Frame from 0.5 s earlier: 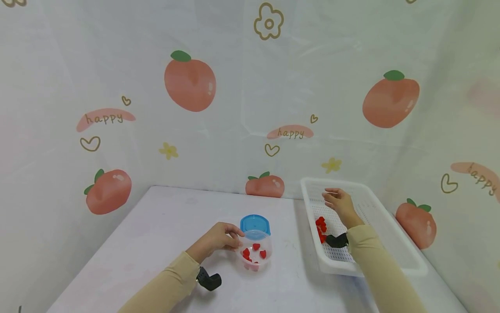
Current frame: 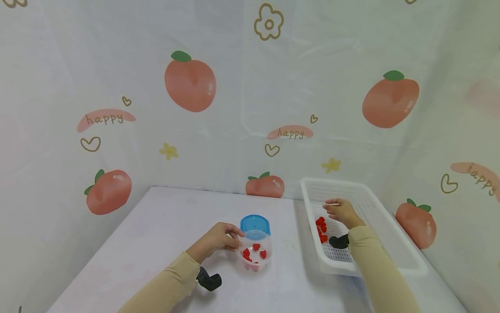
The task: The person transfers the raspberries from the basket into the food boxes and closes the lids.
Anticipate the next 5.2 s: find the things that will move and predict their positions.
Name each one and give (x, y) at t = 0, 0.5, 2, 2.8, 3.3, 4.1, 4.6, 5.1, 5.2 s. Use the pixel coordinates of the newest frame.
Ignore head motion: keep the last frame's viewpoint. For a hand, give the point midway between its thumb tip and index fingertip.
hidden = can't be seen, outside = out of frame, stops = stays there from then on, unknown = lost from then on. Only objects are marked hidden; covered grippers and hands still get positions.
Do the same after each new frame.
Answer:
red raspberry: (323, 229) (323, 229) (323, 228) (322, 216) (320, 206) (310, 191) (292, 202) (278, 219) (277, 222)
right hand: (324, 206) (322, 218) (323, 232) (322, 220) (318, 208) (310, 192) (290, 205) (276, 222) (275, 225)

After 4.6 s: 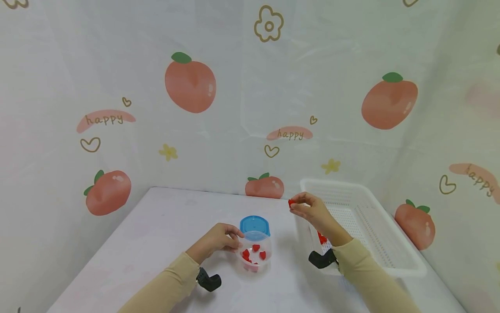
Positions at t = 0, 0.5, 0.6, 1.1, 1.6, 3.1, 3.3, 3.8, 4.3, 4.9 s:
red raspberry: (291, 203) (278, 219) (277, 223) (272, 235) (268, 242) (265, 244) (252, 262) stops
right hand: (290, 205) (276, 222) (274, 225) (268, 237) (265, 245) (264, 246) (265, 246) (265, 246) (266, 239) (286, 201)

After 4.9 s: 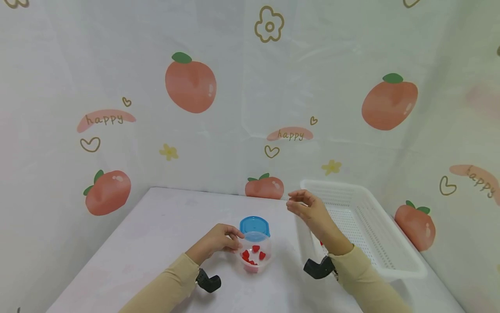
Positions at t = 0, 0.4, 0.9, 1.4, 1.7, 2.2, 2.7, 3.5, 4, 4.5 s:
red raspberry: (322, 227) (322, 227) (322, 227) (322, 227) (322, 227) (322, 227) (322, 227) (322, 226) (322, 213) (320, 200)
right hand: (286, 202) (305, 180) (322, 181) (326, 200) (322, 213) (321, 223) (321, 230) (322, 228) (319, 214) (317, 200)

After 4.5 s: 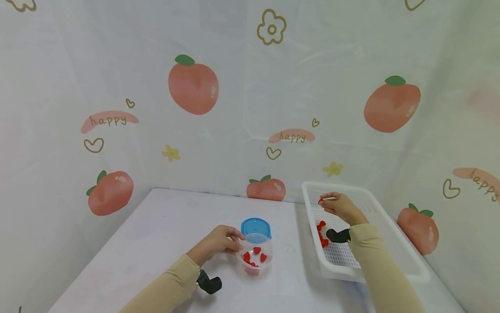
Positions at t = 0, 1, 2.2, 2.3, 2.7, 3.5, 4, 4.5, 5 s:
red raspberry: (321, 202) (310, 192) (275, 225) (274, 229) (269, 239) (267, 242) (267, 242) (254, 257) (254, 257)
right hand: (319, 202) (309, 193) (272, 227) (270, 230) (265, 240) (264, 244) stops

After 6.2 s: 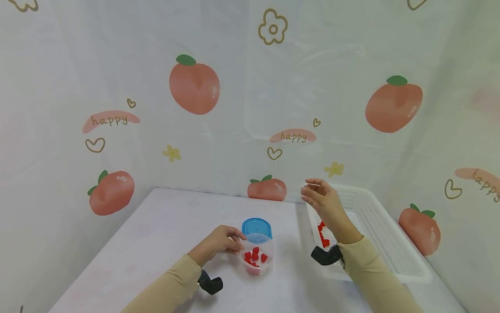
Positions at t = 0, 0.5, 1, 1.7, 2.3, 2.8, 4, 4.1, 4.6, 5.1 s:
red raspberry: (323, 223) (323, 223) (323, 223) (323, 223) (324, 225) (324, 226) (318, 201) (317, 200) (315, 188) (299, 191)
right hand: (302, 186) (325, 178) (325, 201) (320, 220) (324, 230) (325, 232) (316, 200) (315, 198) (312, 189) (297, 193)

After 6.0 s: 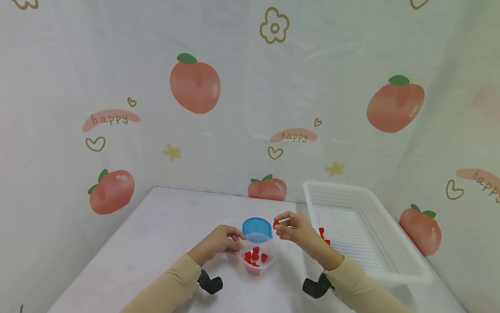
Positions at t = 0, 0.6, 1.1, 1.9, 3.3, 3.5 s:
red raspberry: (276, 223) (268, 240) (267, 241) (265, 243) (259, 261) (259, 261)
right hand: (272, 225) (264, 242) (263, 244) (262, 248) (264, 238) (268, 227)

